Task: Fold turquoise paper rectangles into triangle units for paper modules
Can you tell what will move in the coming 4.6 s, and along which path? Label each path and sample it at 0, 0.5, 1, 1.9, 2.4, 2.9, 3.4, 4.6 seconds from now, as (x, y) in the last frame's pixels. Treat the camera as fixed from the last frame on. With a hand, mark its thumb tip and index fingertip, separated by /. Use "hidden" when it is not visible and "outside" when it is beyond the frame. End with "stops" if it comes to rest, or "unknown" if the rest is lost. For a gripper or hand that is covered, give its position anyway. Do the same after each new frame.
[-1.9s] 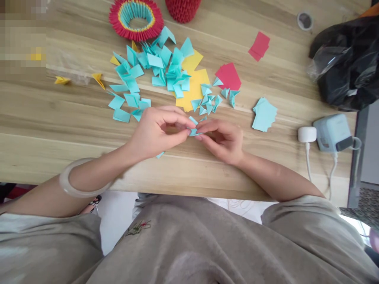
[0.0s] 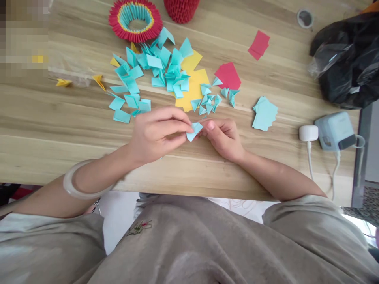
turquoise folded paper piece: (194, 131) (197, 129) (195, 134) (193, 133) (194, 136) (194, 134) (190, 124) (194, 126)
left hand: (190, 131)/(194, 135) (193, 132)/(194, 134) (193, 133)/(195, 138) (194, 131)/(196, 135) (193, 134)/(197, 138) (193, 132)/(196, 136) (190, 126)/(196, 122) (191, 130)/(198, 128)
right hand: (205, 124)/(195, 144) (194, 134)/(196, 137) (196, 130)/(197, 135) (196, 132)/(196, 130) (194, 136)/(197, 134) (195, 134)/(198, 135) (196, 129)/(194, 131) (194, 131)/(197, 136)

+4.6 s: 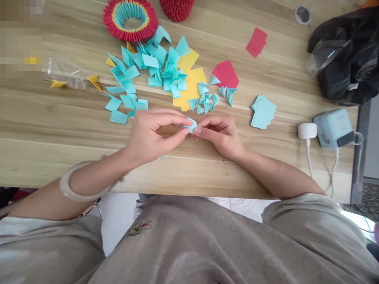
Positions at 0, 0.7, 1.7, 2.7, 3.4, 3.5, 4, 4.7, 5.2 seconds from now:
turquoise folded paper piece: (191, 125) (191, 126) (188, 128) (190, 130) (187, 127) (187, 127) (190, 137) (193, 133) (191, 133)
left hand: (188, 130)/(196, 128) (193, 131)/(191, 130) (190, 133)/(187, 127) (191, 134)/(189, 129) (190, 130)/(187, 126) (190, 132)/(188, 126) (187, 139)/(189, 137) (187, 137)/(195, 139) (188, 132)/(194, 135)
right hand: (191, 131)/(194, 136) (190, 135)/(196, 133) (196, 138)/(191, 137) (196, 132)/(194, 141) (190, 137)/(190, 138) (192, 134)/(191, 135) (190, 137)/(191, 134) (187, 137)/(198, 137) (192, 136)/(194, 132)

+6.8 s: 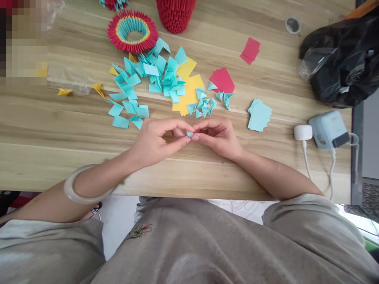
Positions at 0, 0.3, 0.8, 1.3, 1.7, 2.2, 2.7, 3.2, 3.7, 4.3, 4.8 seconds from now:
turquoise folded paper piece: (189, 135) (190, 137) (192, 140) (191, 141) (192, 140) (190, 140) (187, 139) (190, 143) (190, 137) (194, 133) (194, 134)
left hand: (191, 139)/(193, 133) (191, 140)/(191, 139) (191, 141)/(193, 143) (188, 148)/(192, 153) (191, 150)/(178, 139) (195, 143)/(176, 136) (184, 139)/(179, 138) (184, 142)/(178, 147) (187, 140)/(187, 137) (190, 136)/(187, 135) (187, 137)/(182, 138)
right hand: (191, 140)/(190, 135) (191, 140)/(188, 135) (195, 139)/(196, 134) (195, 140)/(197, 133) (193, 144)/(200, 136) (194, 141)/(197, 135) (191, 144)/(193, 137) (188, 152)/(192, 148) (194, 141)/(193, 140) (194, 138)/(195, 137) (195, 139)/(197, 140)

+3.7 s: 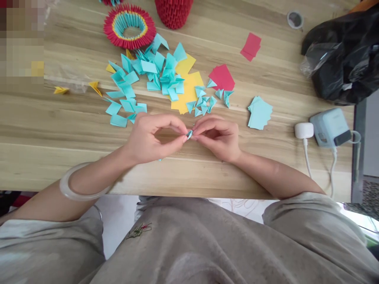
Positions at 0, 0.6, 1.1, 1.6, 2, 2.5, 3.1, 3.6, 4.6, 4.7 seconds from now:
turquoise folded paper piece: (160, 159) (160, 159) (160, 159) (160, 159) (160, 159) (160, 159) (174, 144) (182, 140) (181, 131) (181, 131)
left hand: (186, 138)/(186, 135) (189, 134)/(186, 133) (186, 135)/(181, 137) (185, 139)/(181, 145) (187, 144)/(184, 149) (182, 147)/(165, 137) (181, 139)/(173, 134) (191, 139)/(177, 130) (187, 137)/(184, 126) unknown
right hand: (193, 139)/(192, 138) (193, 136)/(194, 135) (194, 137)/(196, 138) (190, 142)/(189, 139) (192, 143)/(192, 145) (200, 119)/(206, 107) (185, 151)/(178, 142) (188, 149)/(184, 151) (189, 138)/(191, 138) (190, 136)/(195, 136)

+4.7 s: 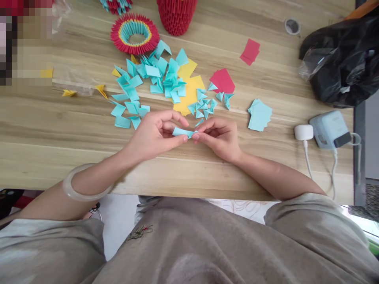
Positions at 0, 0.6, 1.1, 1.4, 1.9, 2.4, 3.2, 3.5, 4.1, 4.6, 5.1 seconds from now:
turquoise folded paper piece: (184, 133) (183, 135) (182, 135) (182, 134) (183, 135) (181, 136) (194, 130) (193, 132) (189, 138) stops
right hand: (192, 137)/(197, 138) (189, 138)/(196, 139) (188, 135)/(196, 139) (188, 136)/(196, 139) (188, 133)/(196, 139) (190, 142)/(198, 133) (189, 143)/(198, 131) (187, 148)/(194, 136) (191, 140)/(195, 138) (190, 142)/(191, 143) (195, 146)/(192, 153)

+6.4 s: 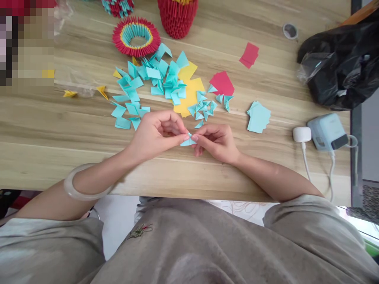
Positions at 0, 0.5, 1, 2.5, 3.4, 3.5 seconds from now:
turquoise folded paper piece: (188, 140) (187, 144) (189, 140) (191, 131) stops
right hand: (190, 138)/(193, 143) (188, 148)/(195, 148) (186, 147)/(190, 147) (191, 136)/(193, 140) stops

